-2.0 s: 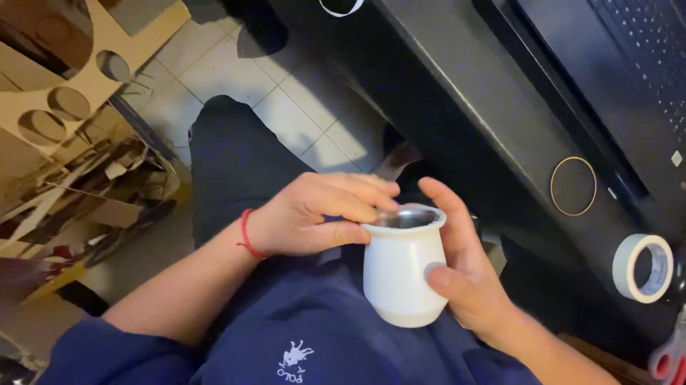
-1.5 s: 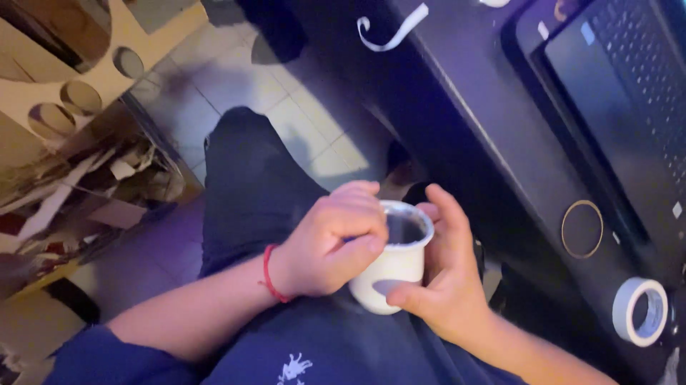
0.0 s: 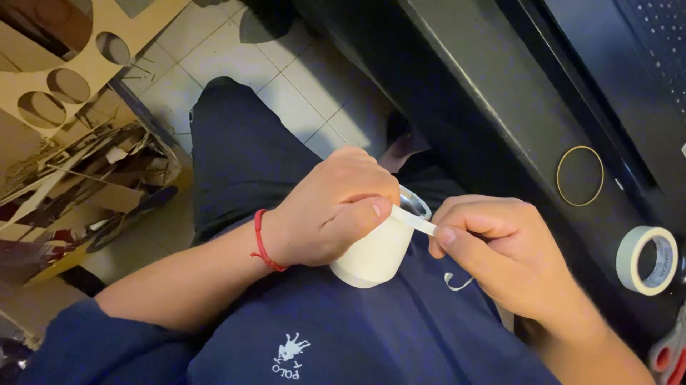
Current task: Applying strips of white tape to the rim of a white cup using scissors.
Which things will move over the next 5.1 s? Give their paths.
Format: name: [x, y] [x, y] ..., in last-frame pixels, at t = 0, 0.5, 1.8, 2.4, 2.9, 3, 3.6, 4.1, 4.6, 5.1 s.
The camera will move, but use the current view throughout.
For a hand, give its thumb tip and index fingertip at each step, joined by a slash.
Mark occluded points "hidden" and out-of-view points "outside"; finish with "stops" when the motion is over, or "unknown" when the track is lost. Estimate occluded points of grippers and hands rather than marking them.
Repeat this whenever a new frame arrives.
white cup with steel interior: [375, 246] [385, 255] [383, 242] [379, 246] [376, 251] [376, 253] [379, 260] [376, 259] [385, 273] [403, 279]
strip of white tape: [427, 228] [440, 234] [428, 222] [420, 226] [418, 225] [418, 226] [416, 228] [404, 222] [427, 237] [443, 245]
left hand: [386, 200]/[368, 221] [407, 216]/[380, 223] [390, 197]/[361, 209] [376, 194]/[358, 205] [377, 185]/[361, 207] [378, 183]/[360, 205] [379, 180]/[364, 212] [384, 177]/[366, 205] [378, 189]/[367, 214] [410, 209]/[385, 236]
right hand: [439, 232]/[436, 263] [445, 238]/[441, 263] [427, 230]/[425, 243] [429, 234]/[421, 243] [436, 237]/[423, 248] [439, 239]/[424, 250] [426, 238]/[432, 260] [398, 226]/[430, 239] [438, 247]/[429, 231] [457, 263]/[434, 234]

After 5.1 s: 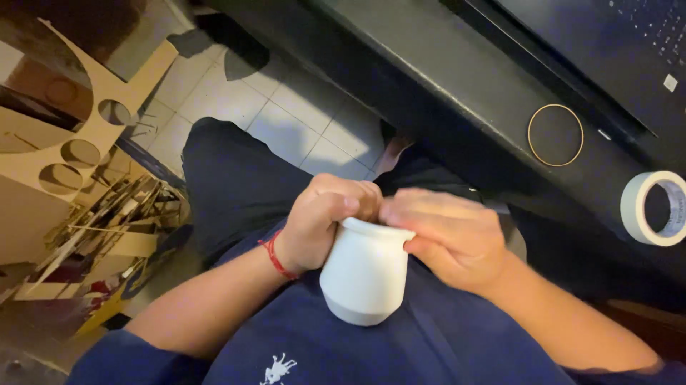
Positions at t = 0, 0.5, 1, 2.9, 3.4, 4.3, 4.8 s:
white cup with steel interior: [364, 271] [371, 274] [383, 297] [254, 211] [235, 206] [292, 224] [353, 251]
strip of white tape: [378, 230] [396, 233] [401, 250] hidden hidden hidden hidden
strip of white tape: hidden hidden hidden outside outside [394, 163] [433, 246]
left hand: [358, 202]/[345, 233] [374, 206]/[380, 223] [381, 253]/[394, 227] [219, 184]/[240, 192] [215, 186]/[223, 197] [287, 196]/[283, 195] [360, 208]/[364, 220]
right hand: [411, 246]/[390, 222] [403, 243]/[381, 224] [390, 253]/[393, 260] outside unknown

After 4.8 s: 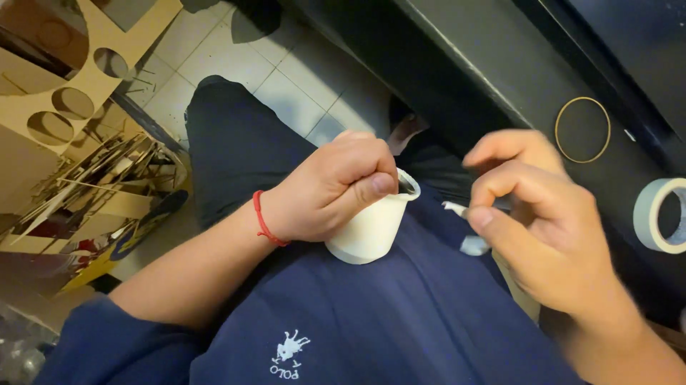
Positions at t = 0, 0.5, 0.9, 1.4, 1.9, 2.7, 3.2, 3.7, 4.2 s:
white cup with steel interior: [372, 225] [386, 236] [380, 240] [380, 243] [381, 231] [406, 230] [402, 227] [401, 229] [406, 227]
strip of white tape: [469, 225] [452, 230] [440, 224] [433, 225] [427, 209] [434, 199] [448, 198] [434, 202] [440, 204]
left hand: [388, 179]/[385, 194] [418, 191]/[403, 199] [415, 212]/[396, 204] [412, 207]/[383, 206] [407, 195]/[379, 197] [408, 186]/[410, 182] [415, 197]/[402, 205] [404, 194]/[388, 203] [412, 203]/[430, 189]
right hand: [478, 213]/[482, 226] [446, 217]/[446, 232] [437, 212]/[436, 225] [427, 213]/[437, 227] [425, 212]/[428, 193] [446, 200]/[436, 203] [460, 205]/[442, 190] [445, 201]/[442, 177] [449, 204]/[435, 216]

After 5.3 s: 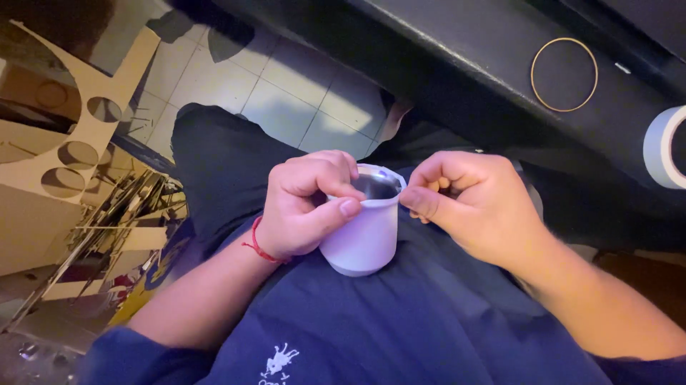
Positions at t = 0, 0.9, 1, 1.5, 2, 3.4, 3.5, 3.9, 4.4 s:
white cup with steel interior: [361, 228] [359, 240] [362, 243] [363, 232] [354, 235] [615, 59] [608, 57] [591, 57] [583, 59]
left hand: [359, 200]/[355, 208] [359, 215]/[376, 206] [368, 220]/[381, 213] [370, 201]/[375, 207] [338, 192]/[357, 198] [344, 159]/[345, 154] [343, 154]/[346, 146] stops
right hand: [400, 193]/[412, 204] [379, 210]/[376, 208] [380, 219]/[374, 215] [384, 202]/[381, 197] [388, 207]/[380, 211] [606, 102]/[639, 1] [599, 99]/[626, 2] [584, 98]/[610, 2] [579, 91]/[607, 3]

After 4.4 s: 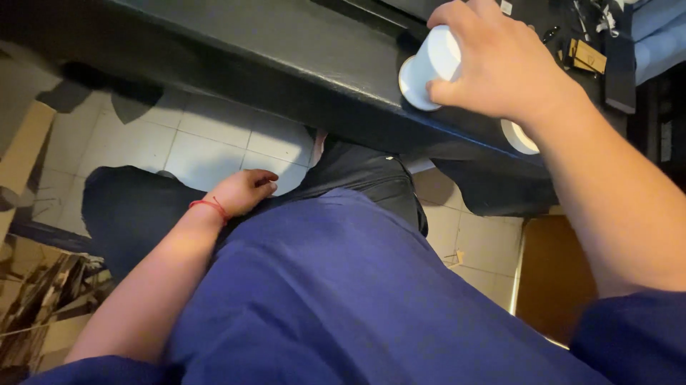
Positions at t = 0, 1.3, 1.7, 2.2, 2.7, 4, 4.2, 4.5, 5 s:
white cup with steel interior: [432, 68] [381, 272] [380, 265] [380, 270] [384, 263] [380, 266] [381, 249] [364, 207] [383, 194]
thin wooden ring: [421, 84] [382, 256] [386, 245] [385, 243] [389, 221] [379, 220] [380, 209] [348, 168] [335, 192]
left hand: [275, 186]/[276, 181] [364, 309]/[363, 165] [339, 223]/[363, 194] [344, 222]/[362, 205] [345, 228]/[367, 220] [374, 242]/[385, 229] [360, 235]/[367, 219] [317, 207]/[322, 196] [353, 260]/[366, 139]
right hand: [437, 93]/[435, 26] [432, 231]/[408, 189] [406, 236]/[398, 217] [405, 238]/[395, 219] [428, 261]/[419, 231] [405, 237]/[401, 233] [423, 255]/[431, 179] [410, 256]/[361, 164] [404, 236]/[399, 148]

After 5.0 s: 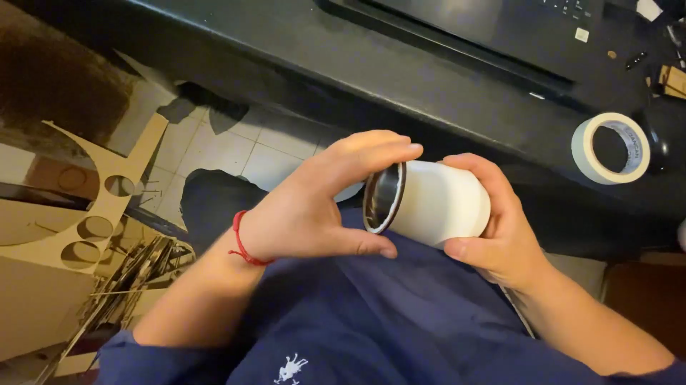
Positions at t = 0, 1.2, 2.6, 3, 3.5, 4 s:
white cup with steel interior: [429, 202] [444, 207] [444, 226] [443, 227] [445, 237] [445, 211]
thin wooden ring: [385, 196] [392, 200] [406, 238] [408, 242] [414, 255] [449, 186]
left hand: [394, 256]/[415, 150] [388, 236]/[405, 148] [382, 194]/[382, 192] [378, 202]/[390, 197] [381, 213]/[392, 207] [390, 188]/[390, 182]
right hand: [447, 245]/[450, 164] [449, 253]/[481, 183] [478, 273]/[479, 181] [479, 272]/[474, 182] [484, 278]/[472, 185] [502, 242]/[443, 171]

